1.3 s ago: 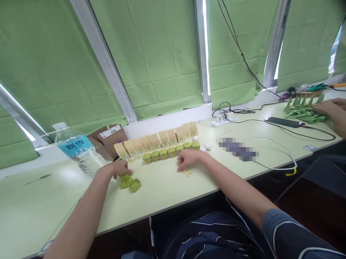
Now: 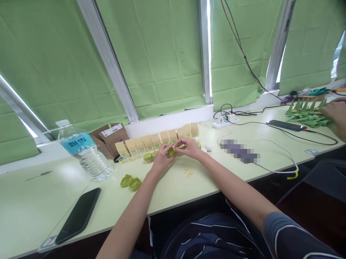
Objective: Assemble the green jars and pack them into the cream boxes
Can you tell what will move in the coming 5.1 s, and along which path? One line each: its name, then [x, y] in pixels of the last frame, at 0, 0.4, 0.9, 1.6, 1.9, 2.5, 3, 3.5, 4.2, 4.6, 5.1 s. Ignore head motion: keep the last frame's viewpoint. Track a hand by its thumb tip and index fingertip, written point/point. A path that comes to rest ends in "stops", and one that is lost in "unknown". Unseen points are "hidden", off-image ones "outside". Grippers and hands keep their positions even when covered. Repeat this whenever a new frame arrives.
left hand: [174, 156]/[175, 144] [170, 155]/[171, 145] [172, 156]/[170, 147] [173, 158]/[173, 148] [173, 158]/[174, 149] [170, 156]/[171, 146] [170, 157]/[172, 147] [171, 157]/[174, 148] [172, 154]/[174, 149] [173, 155]/[174, 150] [172, 157]/[175, 152]
right hand: [174, 150]/[176, 147] [173, 154]/[173, 151] [173, 153]/[172, 151] [175, 153]/[173, 154] [174, 154]/[173, 155] [174, 150]/[172, 148] [173, 153]/[171, 147] [173, 154]/[172, 149] [174, 154]/[173, 152] [175, 155]/[174, 153] [176, 156]/[174, 154]

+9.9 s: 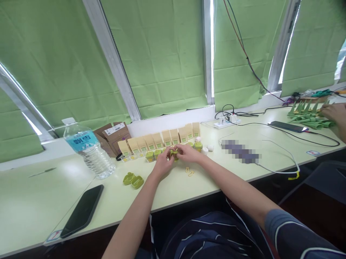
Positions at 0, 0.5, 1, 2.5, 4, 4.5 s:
white egg-shaped insert: [210, 148] [210, 148] [210, 148] [210, 148] [208, 145] [193, 140]
right hand: [177, 155]/[174, 154] [177, 157]/[174, 153] [177, 155]/[175, 153] [178, 149]/[179, 149] [207, 142]/[205, 139] [185, 139]/[187, 139]

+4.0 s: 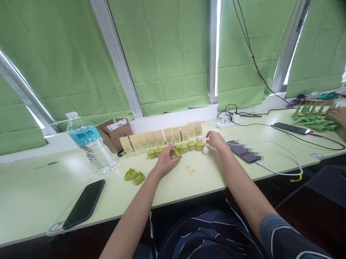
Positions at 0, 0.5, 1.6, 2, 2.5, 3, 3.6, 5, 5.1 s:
small green jar: [178, 151] [177, 151] [173, 150] stops
white egg-shaped insert: [210, 144] [196, 138] [180, 144] [178, 146] [176, 147] [176, 148] [176, 148] [177, 144] [177, 145]
right hand: [208, 141]/[207, 138] [188, 137]/[189, 137] [176, 146]/[177, 141] [175, 150]/[178, 143] [176, 153]/[176, 144] [177, 146]/[175, 146] [176, 149]/[175, 145] stops

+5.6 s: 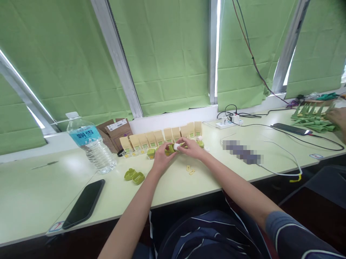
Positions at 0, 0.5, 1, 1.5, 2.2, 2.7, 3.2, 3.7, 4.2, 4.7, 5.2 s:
left hand: [177, 153]/[173, 145] [176, 153]/[173, 145] [176, 153]/[173, 146] [176, 153]/[173, 146] [172, 148]/[174, 145] [172, 148]/[173, 147] [171, 148]/[173, 148] [171, 148]/[173, 147] [171, 148]/[173, 148] [171, 148]/[173, 148] [172, 150]/[174, 145]

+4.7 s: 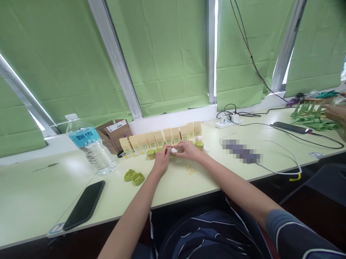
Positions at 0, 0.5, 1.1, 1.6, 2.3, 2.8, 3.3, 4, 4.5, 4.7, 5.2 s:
left hand: [171, 148]/[173, 148] [172, 151]/[173, 145] [176, 153]/[174, 145] [175, 154]/[174, 145] [176, 155]/[175, 146] [175, 155]/[175, 146] [176, 154]/[175, 146] [175, 154]/[174, 146] [170, 150]/[171, 144] [159, 147]/[161, 142] [144, 150]/[147, 143]

